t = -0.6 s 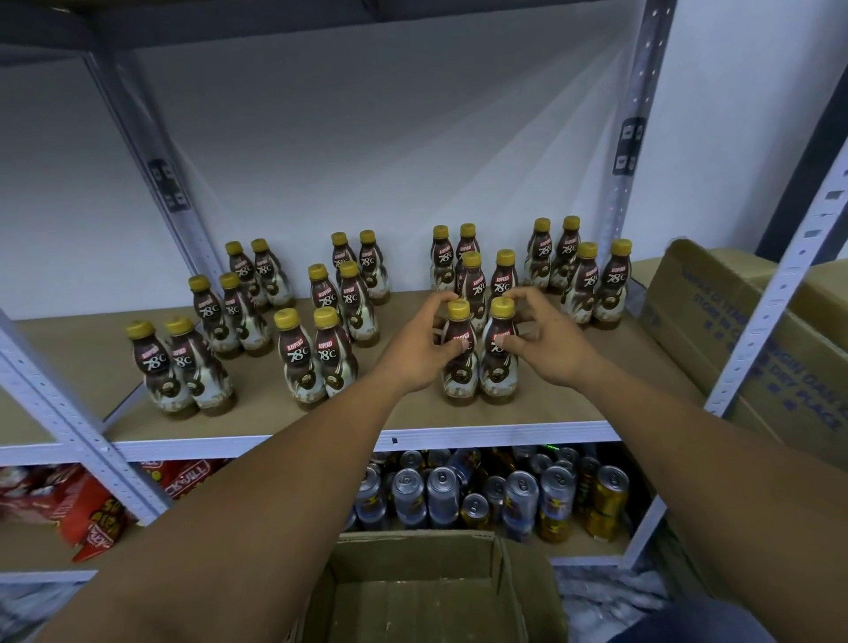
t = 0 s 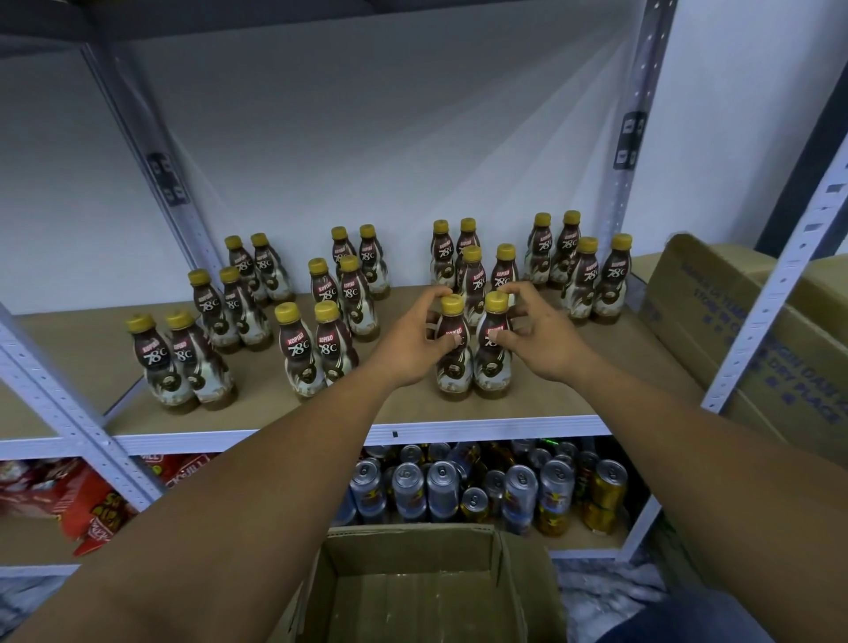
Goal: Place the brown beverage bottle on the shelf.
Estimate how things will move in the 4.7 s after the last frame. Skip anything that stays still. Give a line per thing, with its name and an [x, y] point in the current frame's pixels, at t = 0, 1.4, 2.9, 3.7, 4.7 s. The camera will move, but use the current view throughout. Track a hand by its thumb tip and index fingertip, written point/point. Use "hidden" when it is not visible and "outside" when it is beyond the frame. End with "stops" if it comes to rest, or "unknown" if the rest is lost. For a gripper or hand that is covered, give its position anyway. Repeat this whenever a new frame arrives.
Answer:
brown coffee bottle with yellow cap: [472, 282] [472, 282] [456, 285] [449, 283] [446, 281]
brown coffee bottle with yellow cap: [504, 277] [504, 277] [485, 283] [478, 283] [475, 283]
left hand: [458, 336]/[453, 289] [457, 246]/[452, 242] [462, 288]/[458, 244] [455, 288]/[449, 243] [456, 286]/[443, 235]
right hand: [492, 332]/[494, 294] [509, 245]/[508, 245] [478, 286]/[487, 245] [471, 287]/[480, 245] [467, 286]/[482, 237]

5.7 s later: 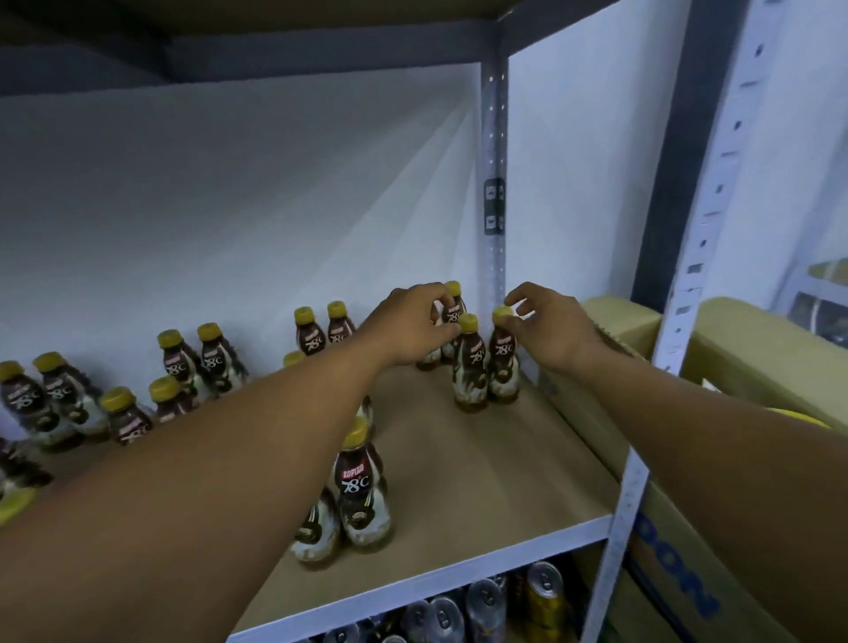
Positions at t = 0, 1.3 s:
left hand: [460, 326]/[453, 308] [459, 358]/[451, 323]
right hand: [500, 311]/[503, 306] [484, 346]/[487, 313]

